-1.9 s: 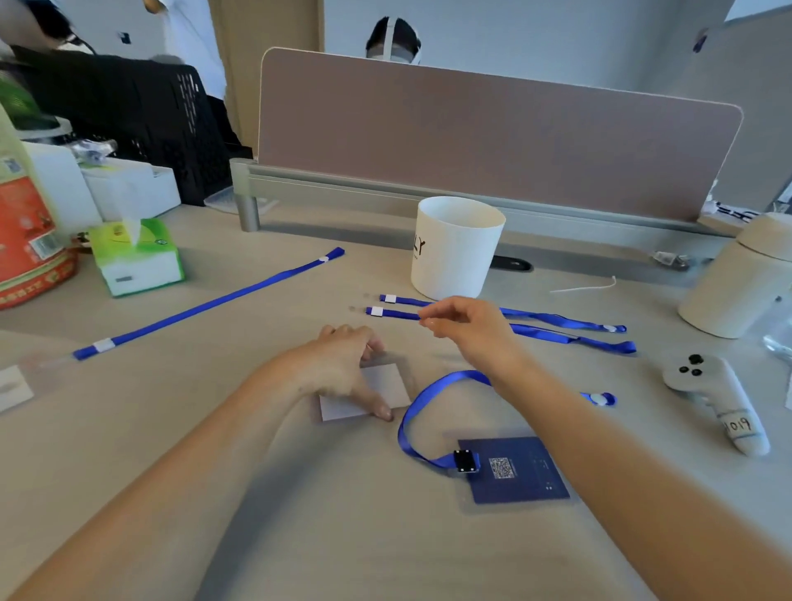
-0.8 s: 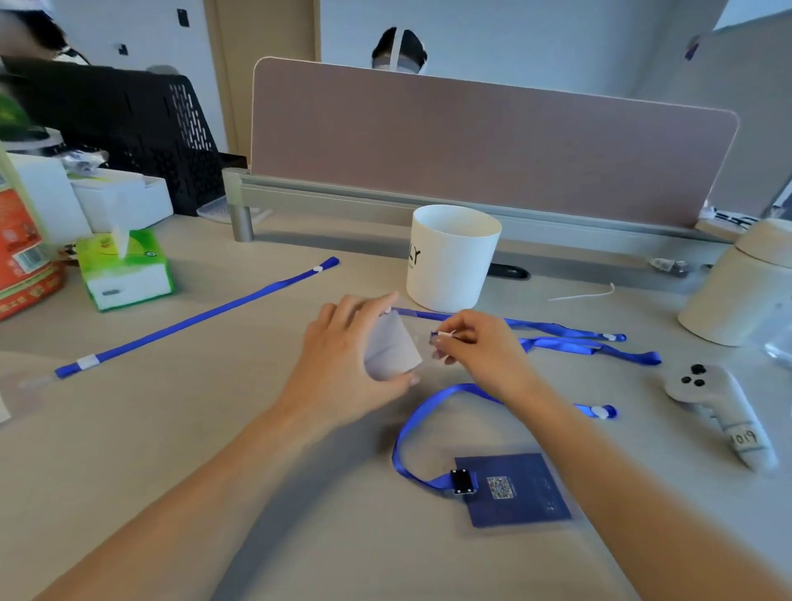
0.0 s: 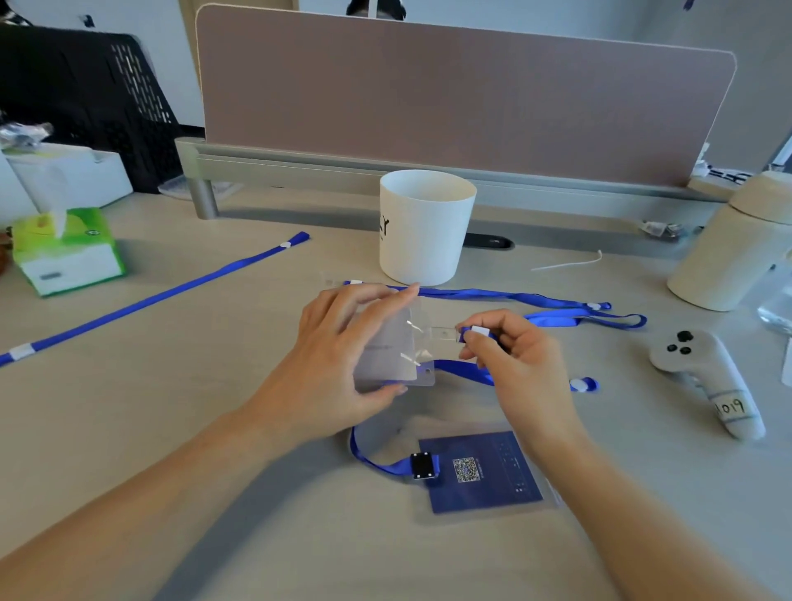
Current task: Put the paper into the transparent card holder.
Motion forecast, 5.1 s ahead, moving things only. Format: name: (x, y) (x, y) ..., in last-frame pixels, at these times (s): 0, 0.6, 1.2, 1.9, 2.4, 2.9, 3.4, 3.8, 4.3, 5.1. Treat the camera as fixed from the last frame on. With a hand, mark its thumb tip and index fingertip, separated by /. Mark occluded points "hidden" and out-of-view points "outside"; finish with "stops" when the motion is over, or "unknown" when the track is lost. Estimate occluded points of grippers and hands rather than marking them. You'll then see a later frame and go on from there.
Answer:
clear card holder with white paper: (387, 347) (385, 351) (364, 341) (368, 354) (369, 358) (367, 358) stops
blue lanyard: (559, 318) (556, 321) (556, 328) (557, 329) (552, 331) (541, 331) stops
left hand: (403, 383)/(410, 286) (415, 362)/(420, 295) (416, 349)/(402, 313) (424, 356)/(410, 354) (420, 365)/(403, 361) (414, 366)/(400, 361) (414, 369)/(401, 366) (417, 377)/(403, 369) (410, 366)/(399, 362) (410, 368)/(396, 367)
right hand: (468, 332)/(459, 331) (463, 343)/(451, 346) (437, 346)/(434, 348) (426, 353)/(450, 345) (421, 358)/(426, 339) (420, 360)/(411, 367) (418, 368)/(410, 367) (419, 367)/(412, 369) (417, 362)/(413, 367) (415, 367)/(413, 376)

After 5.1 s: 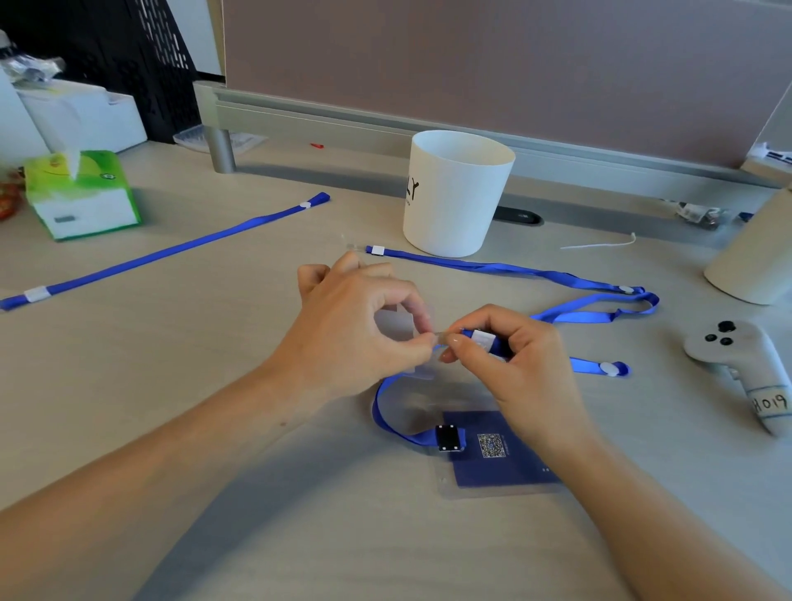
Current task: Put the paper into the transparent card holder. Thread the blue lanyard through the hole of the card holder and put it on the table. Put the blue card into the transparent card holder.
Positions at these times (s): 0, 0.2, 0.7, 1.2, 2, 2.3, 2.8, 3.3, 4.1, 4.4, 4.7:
clear card holder with white paper: (394, 323) (397, 321) (389, 321) (164, 368) outside outside outside outside outside hidden hidden
blue lanyard: (577, 310) (581, 310) (610, 315) (430, 343) (230, 271) (205, 260) (205, 268) (223, 254) (210, 262) stops
blue lanyard with black clip: (390, 382) (390, 382) (390, 382) (390, 382) (390, 382) (390, 382) (390, 382) (390, 382) (390, 382) (479, 351) (490, 327)
left hand: (442, 338)/(427, 336) (447, 334)/(428, 318) (415, 362)/(409, 269) (197, 410)/(210, 336) outside outside outside (53, 303)/(40, 255) (465, 332)/(465, 316) (449, 450)/(447, 395) (442, 388)/(440, 382)
right hand: (446, 337)/(445, 346) (448, 333)/(446, 344) (464, 310)/(465, 320) (472, 323)/(494, 357) (333, 215)/(350, 237) (293, 207)/(312, 223) (289, 216)/(301, 218) (314, 200)/(295, 202) (486, 330)/(483, 326) (484, 365)/(481, 356) (482, 360)/(479, 354)

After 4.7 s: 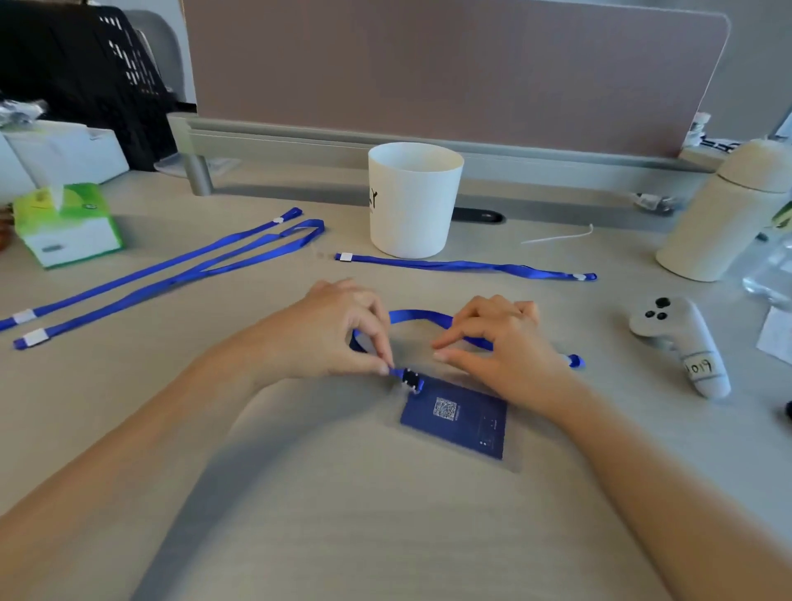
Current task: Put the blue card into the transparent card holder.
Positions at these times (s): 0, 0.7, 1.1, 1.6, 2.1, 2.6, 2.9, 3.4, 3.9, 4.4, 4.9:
clear card holder with blue card: (455, 416) (428, 418) (405, 381) (370, 378) (370, 352) (400, 335) (388, 325) (397, 327) (395, 326) (396, 322) (396, 300)
blue lanyard with black clip: (423, 315) (436, 299) (461, 292) (459, 303) (461, 302) (448, 299) (444, 312) (451, 311) (449, 313) (448, 360) (448, 361)
left hand: (395, 375)/(393, 370) (415, 307)/(412, 285) (420, 332)/(432, 315) (404, 334)/(398, 310) (397, 327)/(421, 304) (403, 344)/(411, 317) (370, 294)/(401, 292) (427, 326)/(422, 309) (422, 320)/(430, 316) (418, 316)/(420, 309) (410, 305)/(408, 308)
right hand: (433, 348)/(432, 343) (426, 327)/(437, 336) (451, 307)/(476, 300) (445, 316)/(425, 347) (429, 351)/(429, 366) (448, 328)/(454, 334) (443, 326)/(441, 333) (435, 326)/(430, 335) (438, 323)/(433, 335) (435, 322)/(425, 320) (438, 311)/(451, 331)

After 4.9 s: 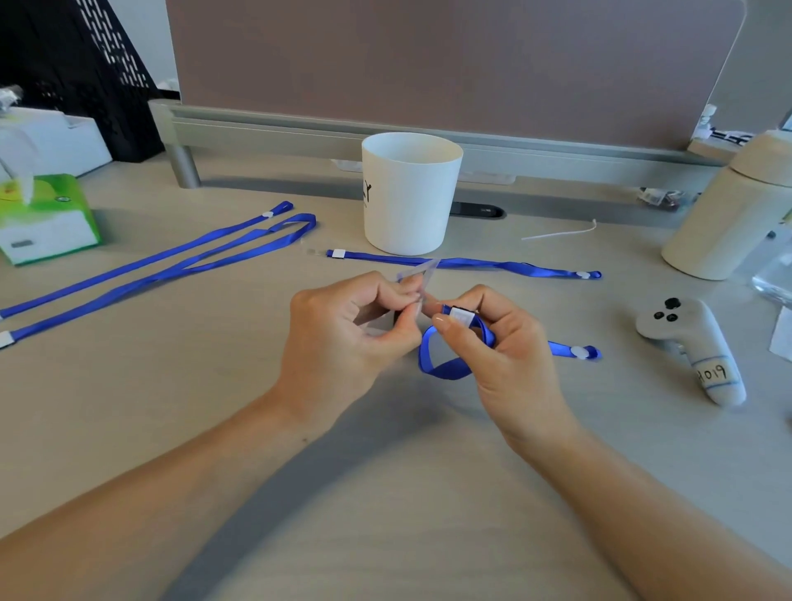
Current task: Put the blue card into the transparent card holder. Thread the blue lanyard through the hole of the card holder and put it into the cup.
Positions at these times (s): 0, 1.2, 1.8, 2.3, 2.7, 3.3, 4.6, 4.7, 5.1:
clear card holder with blue card: (390, 301) (385, 300) (359, 329) (333, 362) stops
blue lanyard with black clip: (445, 367) (449, 376) (462, 382) (490, 359) (405, 308) (428, 292) hidden hidden hidden
left hand: (405, 307)/(403, 310) (402, 305)/(404, 241) (391, 327)/(411, 270) (460, 395)/(454, 372) (400, 302)/(395, 305) (408, 266)/(423, 258) (381, 106)/(390, 99) (388, 97)/(391, 75) (377, 300)/(387, 243)
right hand: (435, 314)/(450, 337) (443, 320)/(458, 338) (448, 322)/(443, 322) (497, 274)/(497, 284) (504, 329)/(527, 329) (436, 343)/(440, 346) (428, 119)/(429, 118) (429, 103)/(431, 103) (425, 224)/(420, 206)

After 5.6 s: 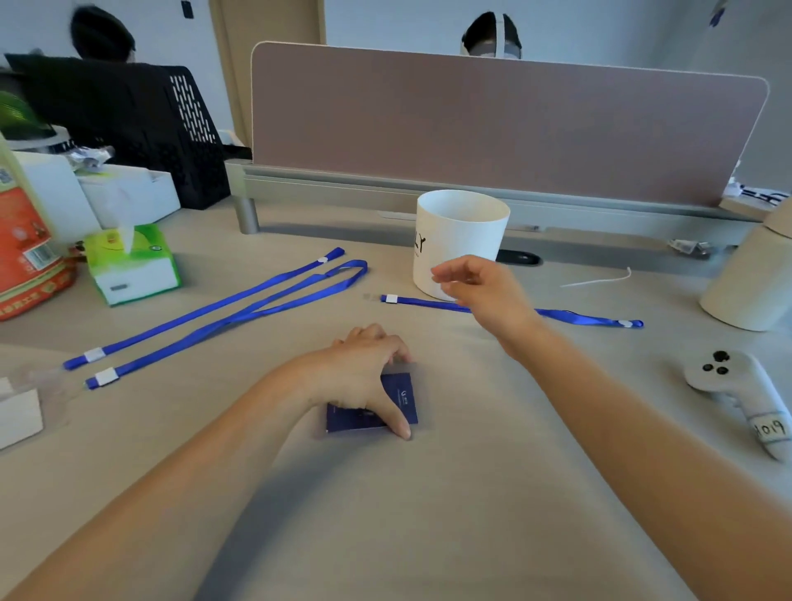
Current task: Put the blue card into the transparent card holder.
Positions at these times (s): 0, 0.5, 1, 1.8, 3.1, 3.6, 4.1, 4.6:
clear card holder with blue card: (374, 404) (362, 367) (397, 346) (437, 365) stops
blue lanyard: (544, 313) (512, 310) (552, 325) (591, 342) (586, 344) (587, 345) (589, 351) (589, 353)
left hand: (413, 431)/(415, 360) (399, 386)/(377, 324) (428, 382)/(407, 315) (471, 407)/(459, 308) (461, 361)/(467, 321) (485, 378)/(467, 339) (479, 373)/(468, 367) (473, 369)/(462, 368)
right hand: (449, 285)/(437, 273) (383, 297)/(387, 296) (427, 303)/(431, 302) (498, 354)/(495, 365) (480, 375)/(483, 377) (476, 375)/(475, 379) (477, 370)/(472, 374) (473, 373)/(469, 370)

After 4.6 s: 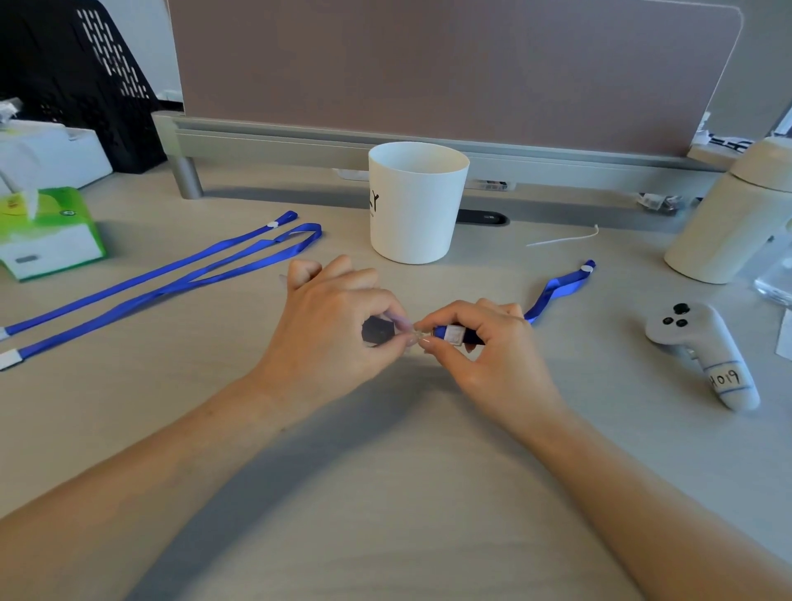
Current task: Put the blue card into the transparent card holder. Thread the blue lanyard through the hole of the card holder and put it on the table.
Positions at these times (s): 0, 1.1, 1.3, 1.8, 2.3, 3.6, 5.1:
clear card holder with blue card: (377, 330) (379, 336) (377, 336) (373, 334) (373, 336) (380, 337) outside
blue lanyard: (538, 305) (535, 307) (533, 308) (531, 309) (528, 311) (545, 289) (234, 300)
left hand: (417, 330)/(407, 329) (421, 342)/(410, 337) (417, 341)/(407, 338) (415, 342)/(407, 339) (414, 346)/(406, 345) (409, 382)/(413, 265) outside
right hand: (419, 334)/(415, 331) (425, 333)/(422, 338) (420, 333)/(417, 338) (419, 339)/(415, 341) (418, 347)/(414, 349) (433, 322)/(434, 332) (292, 259)/(301, 272)

